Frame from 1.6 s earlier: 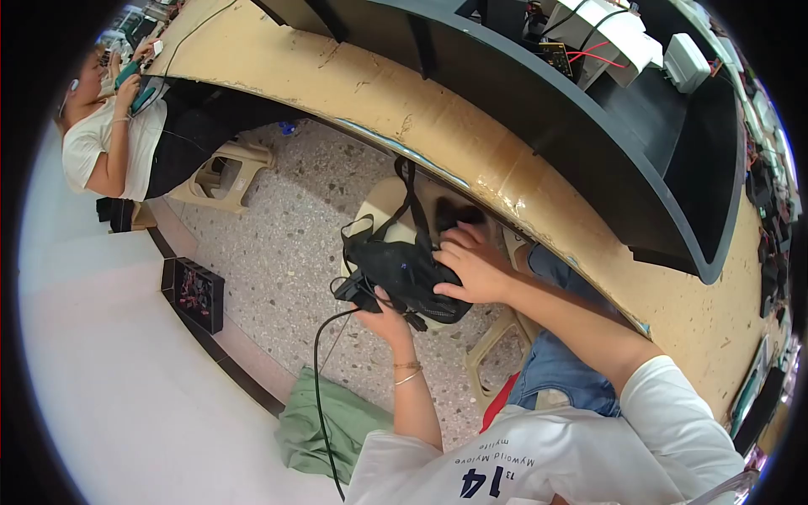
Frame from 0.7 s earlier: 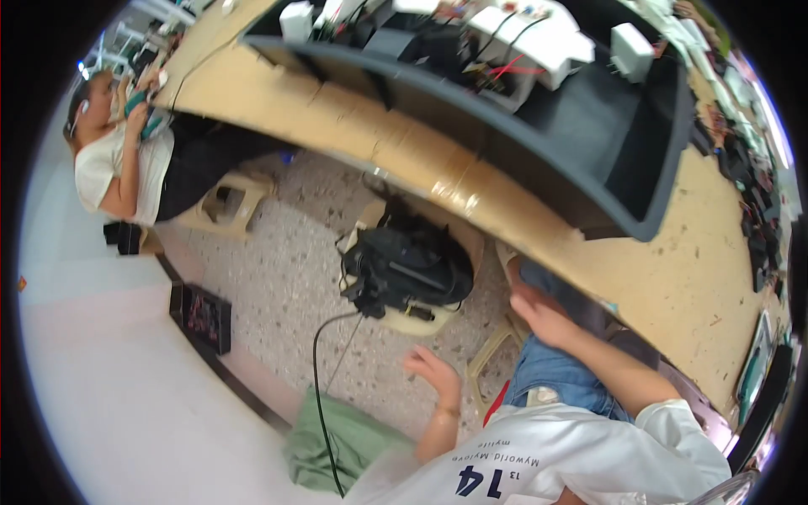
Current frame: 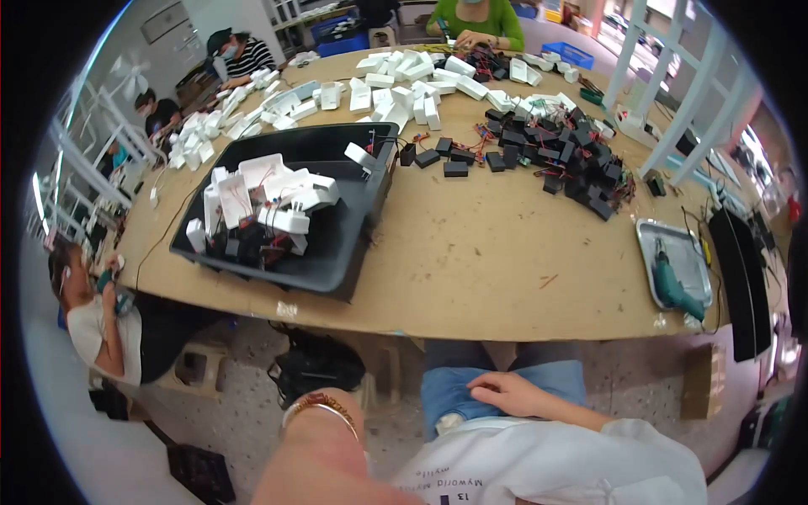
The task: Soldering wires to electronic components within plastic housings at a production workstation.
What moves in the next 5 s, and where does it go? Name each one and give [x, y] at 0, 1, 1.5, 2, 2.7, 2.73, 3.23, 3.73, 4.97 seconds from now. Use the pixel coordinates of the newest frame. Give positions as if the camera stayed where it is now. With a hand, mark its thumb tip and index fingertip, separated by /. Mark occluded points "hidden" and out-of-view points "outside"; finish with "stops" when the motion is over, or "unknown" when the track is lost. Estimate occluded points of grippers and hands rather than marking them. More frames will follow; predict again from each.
green soldering gun: [672, 285] [672, 285] [672, 285] [672, 285] [662, 289] [662, 289] [699, 288] [693, 278] [684, 291]
white plastic housing: hidden hidden [448, 135] [523, 220] [551, 249] [551, 249] [554, 247] [560, 253] [560, 253]
black module with red wires: [456, 169] [456, 169] [456, 169] [456, 169] [456, 169] [456, 169] [456, 169] [469, 180] [461, 252]
left hand: outside [413, 89]/[374, 86] [460, 144]/[438, 133] [523, 230]/[510, 191] [536, 264]/[542, 234] [537, 263]/[542, 234] [547, 259]/[543, 235] [480, 170]/[461, 155] [467, 192]/[471, 201]
right hand: [474, 395]/[471, 389] [575, 312]/[579, 310] [563, 325]/[569, 325] [667, 301]/[668, 292] [676, 318]/[683, 286] [675, 317]/[681, 285] [688, 311]/[693, 293] [695, 293]/[677, 270] [683, 304]/[662, 282]

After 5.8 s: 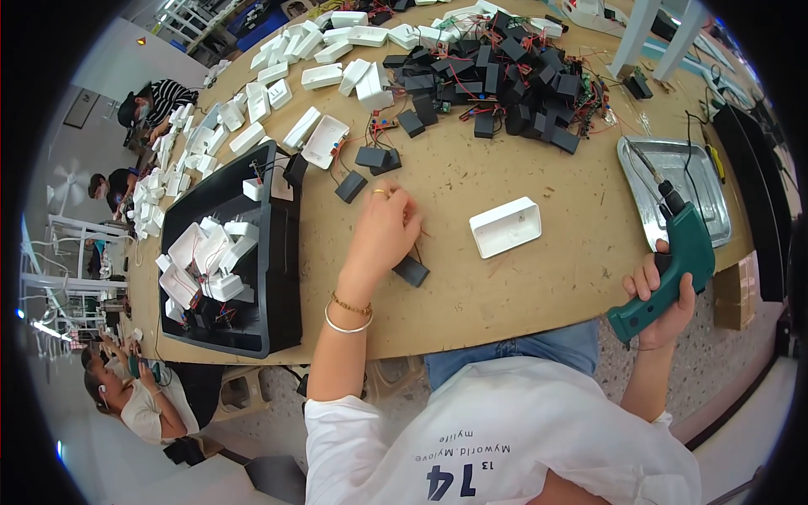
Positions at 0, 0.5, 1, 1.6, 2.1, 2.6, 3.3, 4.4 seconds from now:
green soldering gun: [689, 247] [686, 259] [614, 309] [616, 353] [628, 330] [651, 308] [615, 321] [615, 310]
black module with red wires: [410, 270] [402, 277] [483, 341] [498, 344] [509, 346] [492, 322] [488, 336] [491, 335]
left hand: [412, 219]/[409, 209] [409, 232]/[401, 230] [524, 320]/[520, 314] [520, 350]/[528, 337] [514, 309]/[517, 308] [491, 237]/[490, 235] [503, 245]/[503, 237] [507, 245]/[504, 239]
right hand: [689, 275]/[657, 240] [675, 296]/[652, 249] [541, 341]/[560, 296] [553, 343]/[571, 321] [565, 329]/[577, 302] [634, 343]/[613, 292] [589, 348]/[593, 316] [588, 334]/[591, 323]

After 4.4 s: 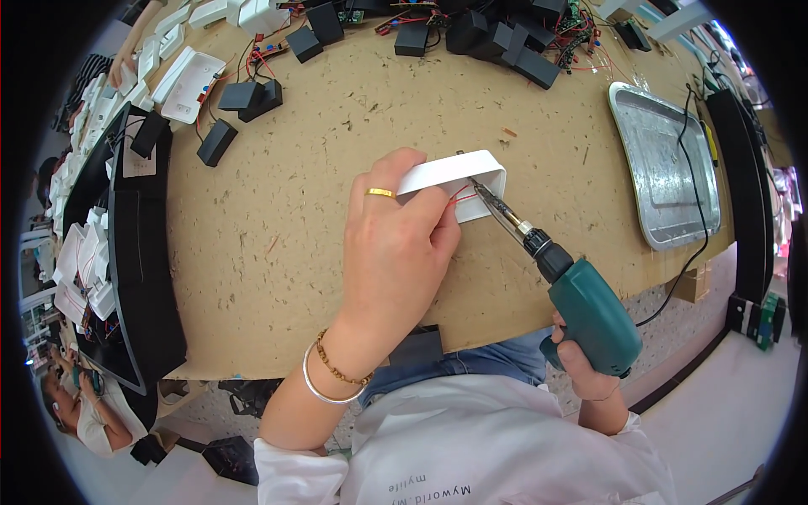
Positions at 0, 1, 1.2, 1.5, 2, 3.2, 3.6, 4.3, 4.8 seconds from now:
green soldering gun: [595, 316] [605, 326] [619, 334] [620, 328] [600, 337] [588, 316] [587, 315] [586, 312] [594, 312]
right hand: [555, 344]/[558, 325] [567, 353]/[568, 323] [578, 371]/[577, 312] [588, 365]/[578, 309] [563, 364]/[570, 310] [547, 341]/[550, 325] [544, 342]/[549, 328] [544, 338]/[549, 325] [551, 349]/[561, 294]

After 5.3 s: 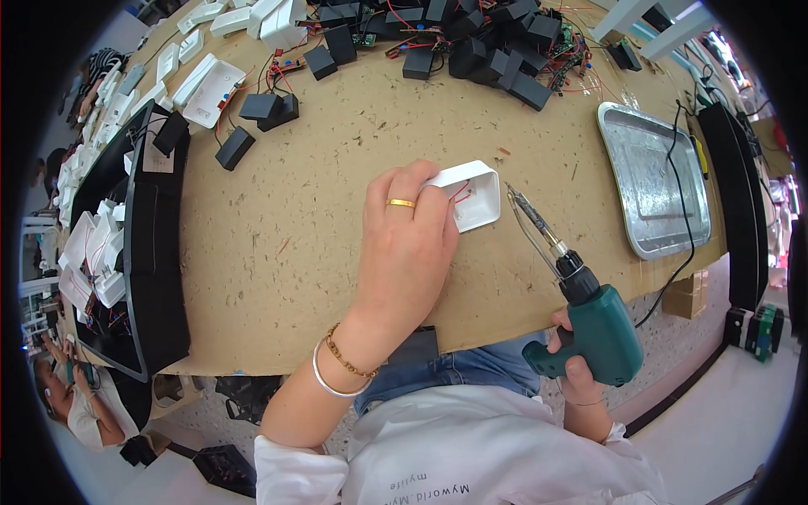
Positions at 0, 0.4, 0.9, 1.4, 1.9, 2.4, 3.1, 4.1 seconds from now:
green soldering gun: [603, 333] [602, 327] [623, 301] [629, 258] [622, 258] [626, 260] [624, 257] [645, 280]
white plastic housing: [463, 196] [451, 202] [78, 223] [81, 239] stops
white plastic housing: [213, 93] [213, 93] [213, 93] [222, 85] [307, 72] [435, 205] stops
black module with red wires: [234, 148] [234, 148] [234, 148] [234, 148] [234, 148] [234, 148] [246, 160] [303, 256]
left hand: [443, 215]/[441, 203] [452, 222]/[433, 177] [88, 236]/[59, 235] [221, 82]/[205, 72] [279, 72]/[267, 56] [336, 129]/[341, 111] [290, 94]/[292, 90] [332, 166]/[349, 121]
right hand: [571, 365]/[562, 314] [573, 359]/[562, 309] [604, 331]/[584, 290] [624, 295]/[590, 257] [617, 296]/[589, 249] [618, 299]/[589, 253] [619, 294]/[588, 255] [624, 330]/[598, 256]

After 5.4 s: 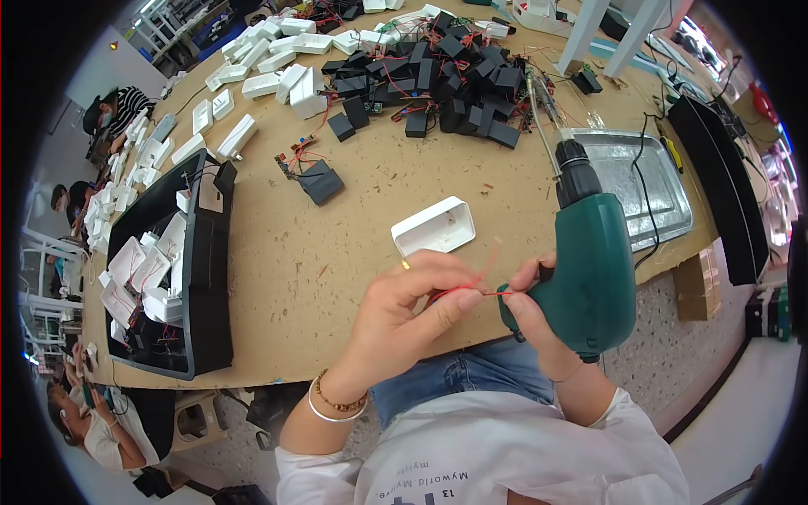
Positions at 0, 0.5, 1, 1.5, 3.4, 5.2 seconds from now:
green soldering gun: [593, 271] [615, 267] [589, 300] [567, 312] [559, 296] [563, 309]
left hand: [477, 306]/[476, 287] [414, 261]/[405, 261] [432, 245]/[423, 243] [431, 247]/[425, 241] unknown
right hand: [508, 303]/[525, 267] [530, 293]/[555, 256] [572, 341]/[548, 300] [542, 356]/[530, 311] [534, 336]/[531, 303] [539, 351]/[532, 311]

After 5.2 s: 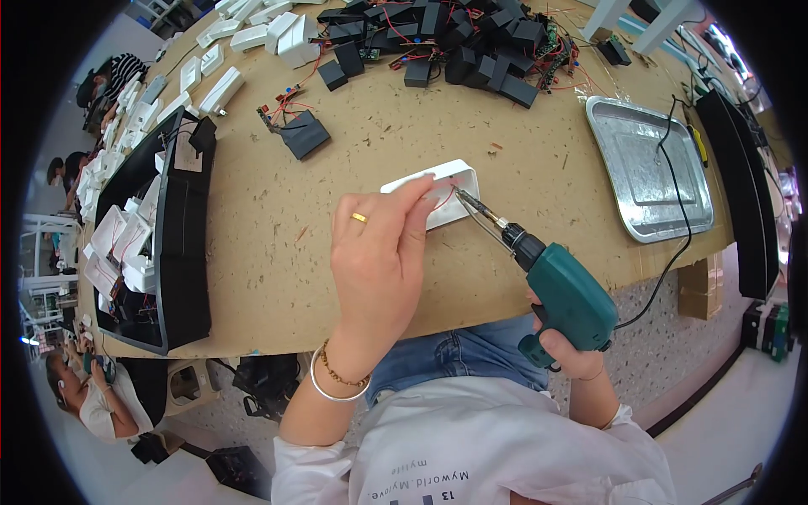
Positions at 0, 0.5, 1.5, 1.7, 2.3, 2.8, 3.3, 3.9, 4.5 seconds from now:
green soldering gun: [571, 295] [572, 300] [560, 285] [561, 282] [565, 284] [573, 294] [563, 287] stops
white plastic housing: [438, 194] [447, 190] [453, 188] stops
right hand: [539, 340]/[536, 293] [535, 336]/[543, 304] [524, 319]/[533, 291] [531, 318]/[530, 290] [528, 317]/[533, 297] [537, 327]/[543, 305] [532, 324]/[533, 283] stops

